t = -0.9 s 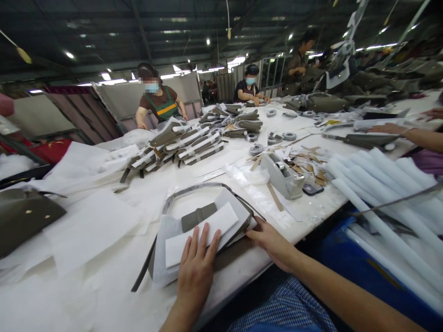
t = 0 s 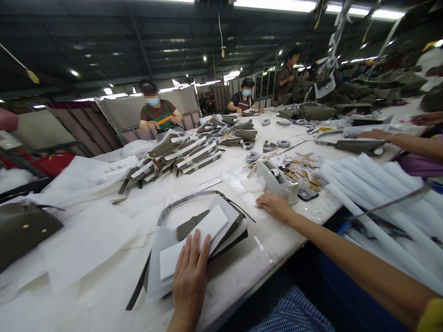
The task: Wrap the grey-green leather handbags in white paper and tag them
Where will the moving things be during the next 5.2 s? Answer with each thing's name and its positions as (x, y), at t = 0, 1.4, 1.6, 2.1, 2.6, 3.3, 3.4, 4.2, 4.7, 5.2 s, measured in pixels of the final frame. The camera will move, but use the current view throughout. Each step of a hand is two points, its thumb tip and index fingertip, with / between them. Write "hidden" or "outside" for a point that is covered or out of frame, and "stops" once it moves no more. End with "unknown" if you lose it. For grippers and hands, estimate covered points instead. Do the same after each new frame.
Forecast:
translucent white wrapping strip: (251, 201) (233, 224) hidden hidden hidden (213, 209) (213, 208) (201, 201) (210, 229) (213, 222)
left hand: (203, 257)/(208, 238) (197, 256)/(201, 234) (201, 255)/(207, 234) (196, 261)/(208, 242) (219, 259)/(219, 238) (218, 258)/(217, 238) (218, 257)/(217, 238) (218, 257)/(218, 238) (213, 260)/(213, 235) (219, 256)/(221, 238)
right hand: (258, 206)/(255, 205) (229, 229)/(226, 222) (251, 221)/(246, 205) (237, 240)/(219, 237) (223, 240)/(220, 236) (205, 207)/(210, 204) (205, 206)/(209, 204) (196, 196)/(197, 196) (227, 243)/(213, 243) (208, 222)/(203, 217)

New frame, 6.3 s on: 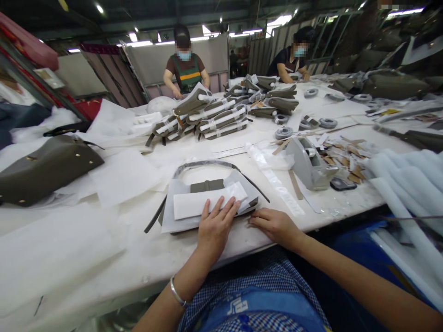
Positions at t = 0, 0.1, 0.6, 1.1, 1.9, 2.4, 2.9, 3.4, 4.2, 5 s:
translucent white wrapping strip: (239, 197) (240, 197) (240, 198) (243, 207) (248, 221) (243, 198) stops
piece of clear tape: hidden hidden hidden hidden hidden hidden hidden hidden (322, 156) (336, 187)
left hand: (232, 217)/(240, 202) (233, 217)/(240, 202) (234, 217)/(240, 202) (233, 216)/(240, 202) (235, 220)/(246, 207) (237, 220)/(242, 211) (236, 220)/(244, 210) (229, 218)/(241, 205) stops
right hand: (254, 224)/(249, 222) (255, 221)/(248, 220) (257, 218)/(248, 217) (263, 237)/(252, 236) (265, 237)/(253, 237) (242, 197)/(242, 200) (241, 197)/(242, 198) (292, 170)/(289, 167) (320, 139)/(322, 145) (336, 185)/(335, 192)

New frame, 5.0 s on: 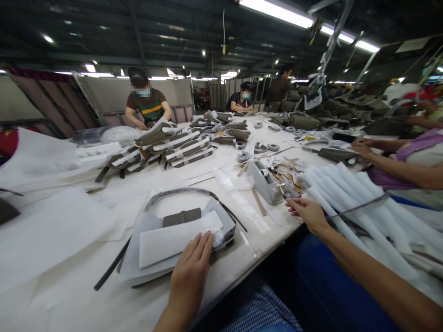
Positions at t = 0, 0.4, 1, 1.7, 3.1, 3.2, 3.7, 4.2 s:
piece of clear tape: (286, 200) (293, 210) (222, 238) (211, 238) (214, 232) (211, 227) (208, 208) (211, 220)
left hand: (200, 256)/(212, 236) (201, 256)/(212, 236) (206, 253)/(213, 236) (207, 252)/(212, 238) (218, 247)/(211, 237) stops
right hand: (285, 199)/(287, 204) (298, 213)/(295, 211) (229, 250)/(233, 240) (217, 246)/(219, 240) (211, 229)/(212, 224) (210, 230)/(211, 220) (202, 207)/(202, 204) (202, 215)/(196, 208)

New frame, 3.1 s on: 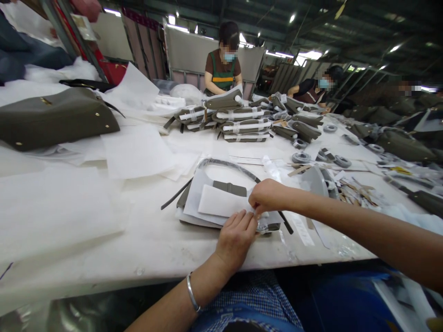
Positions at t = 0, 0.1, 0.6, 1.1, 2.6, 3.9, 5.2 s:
grey-green handbag with white paper and foam pad: (226, 204) (227, 204) (230, 204) (229, 205) (241, 195) (228, 182) (241, 177)
translucent white wrapping strip: (259, 216) (258, 214) (260, 210) (257, 212) (268, 194) (256, 168) (271, 164)
translucent white wrapping strip: hidden hidden hidden hidden (296, 203) (293, 196) (227, 219)
piece of clear tape: (258, 216) (255, 211) (257, 192) (255, 204) hidden hidden hidden
left hand: (265, 232)/(257, 219) (264, 232)/(257, 219) (261, 232)/(257, 219) (258, 232)/(257, 218) (217, 214)/(230, 202) (206, 205)/(211, 187) (215, 202)/(222, 188)
right hand: (256, 212)/(258, 209) (254, 212)/(257, 205) (252, 188)/(251, 185) (250, 196)/(243, 186) (269, 228)/(266, 223) (295, 204)/(288, 204) (223, 228)/(218, 214)

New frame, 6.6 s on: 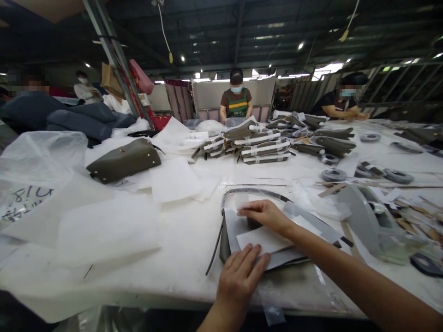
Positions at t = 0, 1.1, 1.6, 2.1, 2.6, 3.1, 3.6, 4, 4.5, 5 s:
translucent white wrapping strip: (311, 227) (309, 230) (307, 227) (310, 232) (313, 237) stops
translucent white wrapping strip: (242, 205) (261, 251) (261, 258) (265, 251) (256, 271) (254, 275) (261, 291) (265, 301) (264, 298) (268, 279)
left hand: (258, 267)/(268, 256) (256, 270)/(260, 251) (255, 269)/(263, 254) (255, 266)/(262, 251) (254, 266)/(261, 246) (251, 263)/(261, 245) (252, 265)/(261, 246) stops
right hand: (241, 213)/(238, 211) (268, 251)/(262, 251) (243, 225)/(239, 227) (283, 276)/(270, 265) (267, 290)/(258, 289) (260, 291)/(260, 287) (274, 315)/(270, 323) (275, 315)/(263, 290) (277, 309)/(261, 305) (281, 276)/(266, 276)

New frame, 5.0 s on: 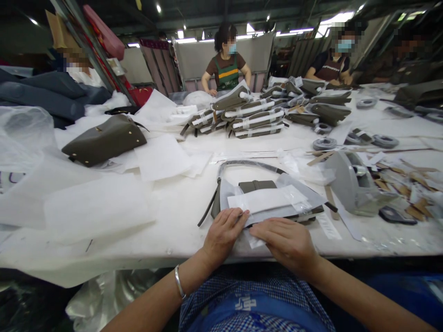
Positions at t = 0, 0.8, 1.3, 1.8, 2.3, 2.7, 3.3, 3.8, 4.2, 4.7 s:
grey-green handbag with white paper and foam pad: (265, 201) (261, 201) (260, 201) (262, 203) (260, 202) (258, 203) (259, 202) (258, 202) (253, 203) (250, 200)
translucent white wrapping strip: (253, 236) (246, 213) (242, 208) (242, 210) (242, 209) (242, 210) (242, 209) (241, 211) (242, 209) (239, 211)
piece of clear tape: hidden hidden hidden (362, 174) (374, 192) (387, 213) (389, 214) (346, 220) (252, 213) (241, 210)
left hand: (240, 226)/(249, 213) (238, 223)/(244, 214) (232, 222)/(244, 212) (235, 222)/(245, 212) (235, 223)/(245, 211) (235, 223)/(242, 211) (236, 224)/(242, 211) (235, 227)/(242, 208) (239, 231)/(239, 201) (246, 227)/(236, 198)
right hand: (265, 233)/(251, 234) (241, 204)/(245, 203) (311, 182)/(308, 180) (359, 172)/(362, 176) unknown

